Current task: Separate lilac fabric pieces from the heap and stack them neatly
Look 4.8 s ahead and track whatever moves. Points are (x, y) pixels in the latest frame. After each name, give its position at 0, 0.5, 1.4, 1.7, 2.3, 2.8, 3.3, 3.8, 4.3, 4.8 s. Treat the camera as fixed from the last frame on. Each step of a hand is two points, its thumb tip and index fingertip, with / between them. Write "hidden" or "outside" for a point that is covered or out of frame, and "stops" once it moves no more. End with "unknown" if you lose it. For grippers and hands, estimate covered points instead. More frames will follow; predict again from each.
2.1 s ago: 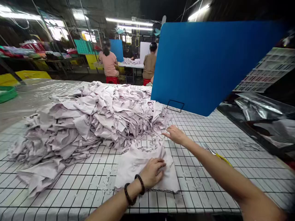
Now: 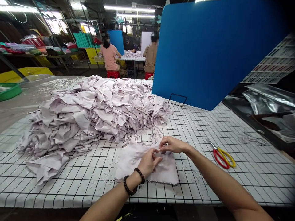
left hand: (162, 157)/(159, 154) (160, 157)/(156, 154) (158, 157)/(156, 157) (157, 158)/(156, 157) (156, 158)/(157, 158) (159, 157)/(153, 150) (142, 153)/(143, 151) (141, 154)/(143, 151) (137, 150)/(143, 149) (135, 149)/(141, 148)
right hand: (161, 151)/(161, 152) (160, 151)/(160, 152) (158, 155)/(158, 156) (158, 155)/(157, 156) (158, 155)/(159, 155) (156, 137)/(153, 137) (129, 144)/(132, 143) (132, 125)/(132, 124) (134, 114)/(134, 108) (141, 141)/(133, 138)

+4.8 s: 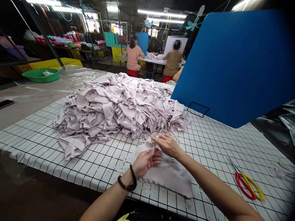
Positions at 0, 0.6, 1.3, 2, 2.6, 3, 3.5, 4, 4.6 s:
lilac strappy fabric top: hidden hidden hidden hidden hidden (145, 100) (149, 100) (175, 130) (167, 134)
left hand: (154, 149)/(158, 150) (158, 159)/(157, 165) (153, 156)/(151, 153) (151, 156)/(152, 155) (149, 152)/(147, 149) (149, 150)/(146, 150) (145, 138)/(149, 138) (165, 127)/(165, 127) (163, 133)/(162, 130)
right hand: (160, 144)/(152, 138) (156, 162)/(157, 159) (154, 150)/(155, 153) (154, 152)/(155, 154) (154, 122)/(151, 121) (143, 105)/(143, 102) (157, 97)/(155, 98) (193, 123)/(190, 121) (172, 128)/(169, 123)

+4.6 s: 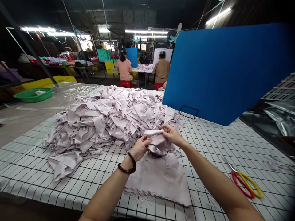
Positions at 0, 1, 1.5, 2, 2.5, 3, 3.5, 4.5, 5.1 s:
lilac strappy fabric top: (158, 141) (156, 156) (161, 143) (175, 145) (181, 149) (168, 141) (161, 142) (159, 145) (159, 148)
left hand: (153, 140)/(152, 136) (144, 132)/(152, 130) (146, 135)/(145, 128) (172, 138)/(174, 136) (176, 143)/(175, 138) (179, 128)/(172, 115) (166, 133)/(164, 122) (160, 133)/(156, 127) (155, 135)/(157, 132)
right hand: (161, 133)/(159, 129) (172, 144)/(165, 142) (173, 136)/(173, 139) (183, 127)/(188, 127) (186, 126)/(191, 128) (170, 116)/(168, 121) (166, 124)/(162, 127) (161, 126)/(162, 133) (157, 132)/(156, 134)

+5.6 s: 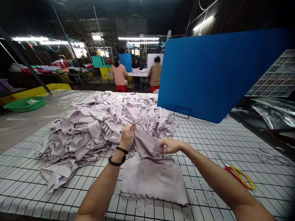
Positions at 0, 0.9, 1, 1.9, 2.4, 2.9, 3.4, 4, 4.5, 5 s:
lilac strappy fabric top: (147, 146) (150, 128) (147, 125) (154, 127) (154, 119) (156, 123) (160, 116) (155, 166) (153, 176) (154, 175)
left hand: (134, 125)/(134, 132) (131, 108)/(133, 114) (126, 106)/(129, 112) (129, 103)/(129, 112) (136, 108)/(135, 112) (134, 107)/(132, 113) (141, 103)/(138, 107) (129, 172)/(130, 172) (126, 184)/(128, 186) (146, 186)/(151, 174)
right hand: (165, 153)/(162, 153) (171, 125)/(167, 127) (168, 133)/(169, 134) (187, 125)/(185, 125) (177, 122)/(178, 121) (181, 115)/(183, 114) (183, 115)/(181, 113) (186, 183)/(180, 180) (187, 200)/(181, 196) (170, 188)/(165, 182)

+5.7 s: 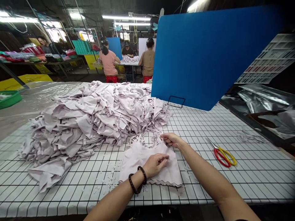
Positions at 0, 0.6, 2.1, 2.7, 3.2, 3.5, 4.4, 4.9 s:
left hand: (167, 161)/(170, 158) (165, 158)/(169, 158) (160, 158)/(158, 155) (160, 160)/(157, 160) (161, 158)/(159, 158) stops
right hand: (161, 136)/(164, 137) (166, 120)/(164, 119) (163, 152)/(162, 152) (163, 155)/(165, 157) (163, 156)/(165, 157) (164, 157)/(165, 158) (165, 158)/(165, 157) (162, 155)/(164, 157)

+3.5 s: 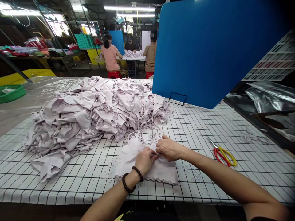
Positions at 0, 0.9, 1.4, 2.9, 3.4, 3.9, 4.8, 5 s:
left hand: (158, 155)/(156, 156) (159, 155)/(157, 155) (158, 155)/(156, 156) (143, 152)/(147, 151) (132, 143)/(136, 139) (126, 140)/(139, 141) (137, 146)/(141, 150) (136, 148)/(139, 152)
right hand: (160, 154)/(162, 155) (161, 155)/(161, 155) (158, 153)/(160, 154) (135, 111)/(135, 112) (136, 111)/(138, 114) (134, 132)/(130, 129) (134, 150)/(132, 149) (135, 146)/(136, 148)

